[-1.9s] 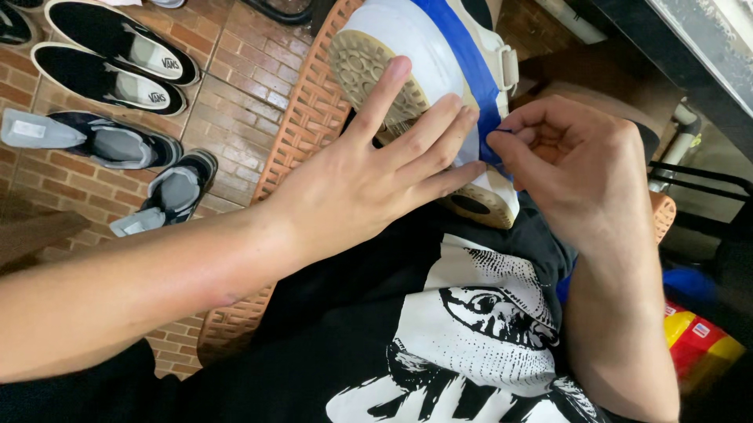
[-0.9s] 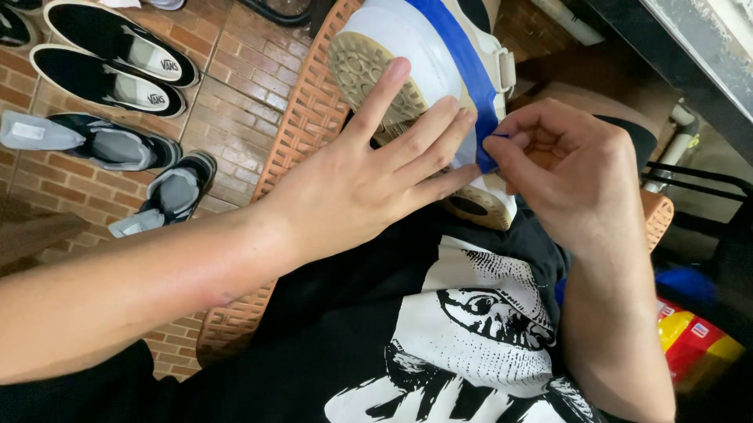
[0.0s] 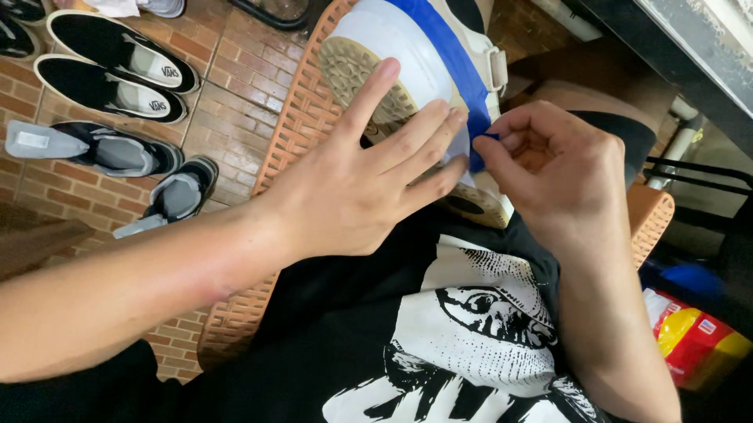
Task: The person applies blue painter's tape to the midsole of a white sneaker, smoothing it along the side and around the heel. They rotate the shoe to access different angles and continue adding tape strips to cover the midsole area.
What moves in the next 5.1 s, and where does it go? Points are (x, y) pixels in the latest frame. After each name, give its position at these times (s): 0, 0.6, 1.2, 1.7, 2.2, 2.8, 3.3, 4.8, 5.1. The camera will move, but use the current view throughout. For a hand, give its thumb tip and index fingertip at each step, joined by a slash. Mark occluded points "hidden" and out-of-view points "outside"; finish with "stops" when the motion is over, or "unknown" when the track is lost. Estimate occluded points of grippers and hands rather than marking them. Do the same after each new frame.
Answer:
white sneaker with tan sole: (421, 99) (421, 97) (421, 94) (420, 94) (428, 96) (440, 97) (441, 101) (437, 108) (450, 108)
strip of blue painter's tape: (480, 146) (481, 137) (485, 137) (484, 134) (486, 129) (504, 153) (505, 155) (493, 150) (502, 151)
left hand: (423, 195)/(469, 159) (426, 184)/(473, 152) (420, 176)/(482, 152) (415, 178)/(475, 150) (416, 182)/(467, 123) (412, 181)/(477, 129) (424, 179)/(485, 134) (414, 189)/(475, 139) (420, 188)/(487, 142)
right hand: (476, 140)/(488, 138) (478, 137)/(490, 135) (484, 148)/(495, 102) (482, 145)/(494, 114) (480, 143)/(497, 113) (537, 147)/(532, 148) (507, 163)/(497, 162) (506, 166)/(496, 160) (507, 177)/(501, 170)

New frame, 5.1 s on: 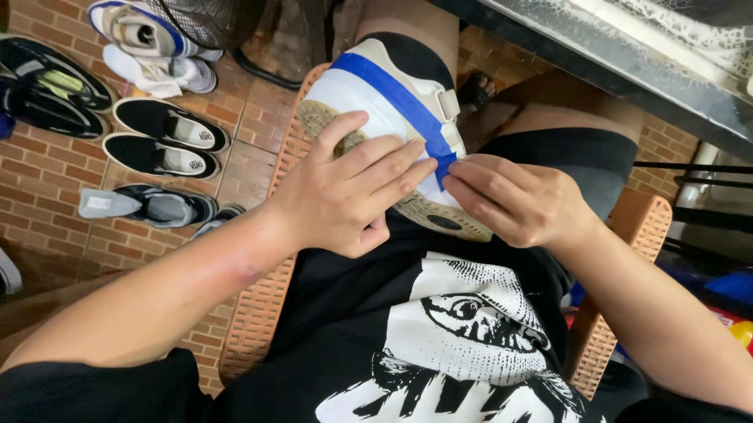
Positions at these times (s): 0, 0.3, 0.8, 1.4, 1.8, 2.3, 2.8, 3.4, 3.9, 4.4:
left hand: (383, 205)/(431, 161) (385, 204)/(434, 163) (390, 202)/(435, 170) (384, 218)/(432, 183) (364, 213)/(417, 176) (363, 213)/(411, 181) (364, 212)/(418, 175) (384, 207)/(439, 177) (383, 208)/(439, 163) (377, 203)/(430, 158)
right hand: (453, 189)/(448, 183) (460, 192)/(451, 185) (460, 192)/(450, 185) (456, 190)/(443, 189) (454, 192)/(442, 189) (447, 200)/(444, 193) (463, 210)/(448, 188) (480, 181)/(465, 175) (476, 187)/(454, 173) (450, 216)/(437, 156)

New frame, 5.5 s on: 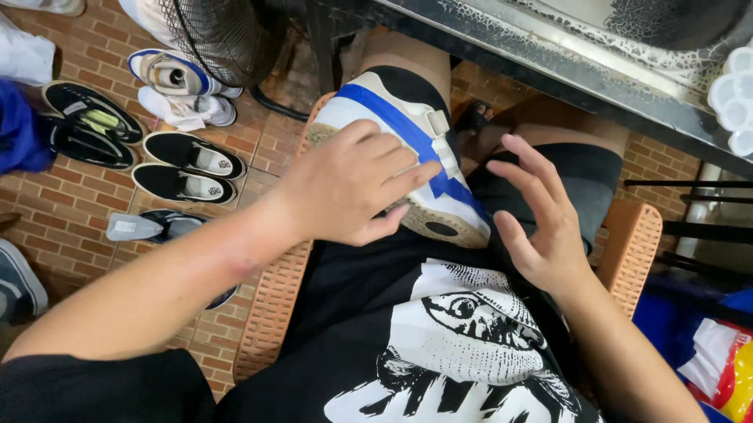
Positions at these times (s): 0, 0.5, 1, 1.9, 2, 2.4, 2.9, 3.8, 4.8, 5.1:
white sneaker with tan sole: (400, 159) (418, 170) (541, 148) (488, 290) (482, 289) (477, 287) stops
strip of blue painter's tape: (459, 193) (465, 192) (556, 84) (463, 305) (457, 305) (455, 310) (458, 312) (451, 336) (453, 327) (448, 325)
left hand: (408, 202)/(434, 167) (448, 157)/(397, 112) (491, 266)/(488, 255) (436, 268)/(419, 222) (431, 269)/(415, 223) (432, 281)/(416, 225) (431, 281)/(416, 227) (411, 336)/(379, 265) (412, 318)/(387, 252) (410, 312)/(385, 253)
right hand: (500, 210)/(490, 169) (471, 237)/(493, 196) (562, 242)/(598, 114) (539, 330)/(533, 288) (529, 320)/(519, 283) (512, 316)/(499, 290) (498, 325)/(495, 294) (500, 348)/(484, 323) (515, 321)/(501, 301) (513, 328)/(486, 309)

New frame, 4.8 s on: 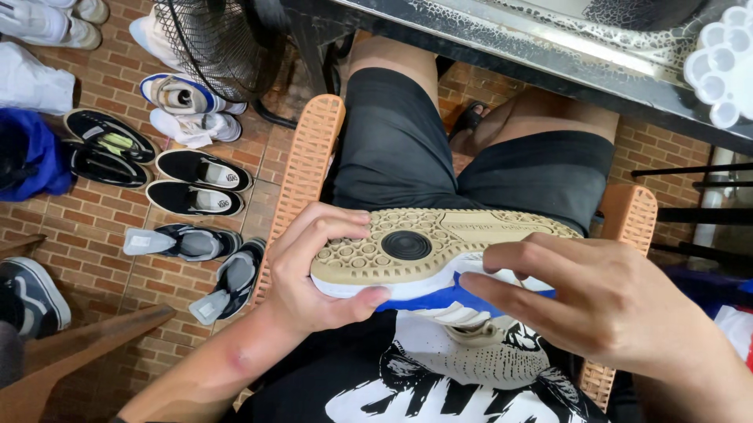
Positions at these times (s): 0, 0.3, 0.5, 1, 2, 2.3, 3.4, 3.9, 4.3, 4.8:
white sneaker with tan sole: (447, 266) (448, 266) (446, 265) (432, 272) (446, 244) (473, 153) (451, 187) (445, 187) (450, 187) (452, 189)
strip of blue painter's tape: (428, 301) (424, 300) (422, 298) (408, 322) (418, 302) (470, 234) (472, 243) (469, 246) (471, 249) (475, 251)
left hand: (387, 293)/(366, 237) (387, 288)/(365, 237) (383, 287)/(361, 236) (361, 336)/(340, 276) (418, 252)/(444, 178) (452, 207)/(416, 87) (459, 244)/(381, 135) (453, 242)/(376, 133) (457, 242)/(376, 135) (461, 245)/(378, 135)
right hand: (488, 293)/(471, 274) (488, 301)/(460, 284) (486, 312)/(491, 295) (431, 310)/(456, 286) (489, 289)/(477, 272) (521, 253)/(524, 233) (480, 261)/(486, 241) (480, 259)/(486, 240) (483, 237)/(488, 252) (487, 252)/(502, 244)

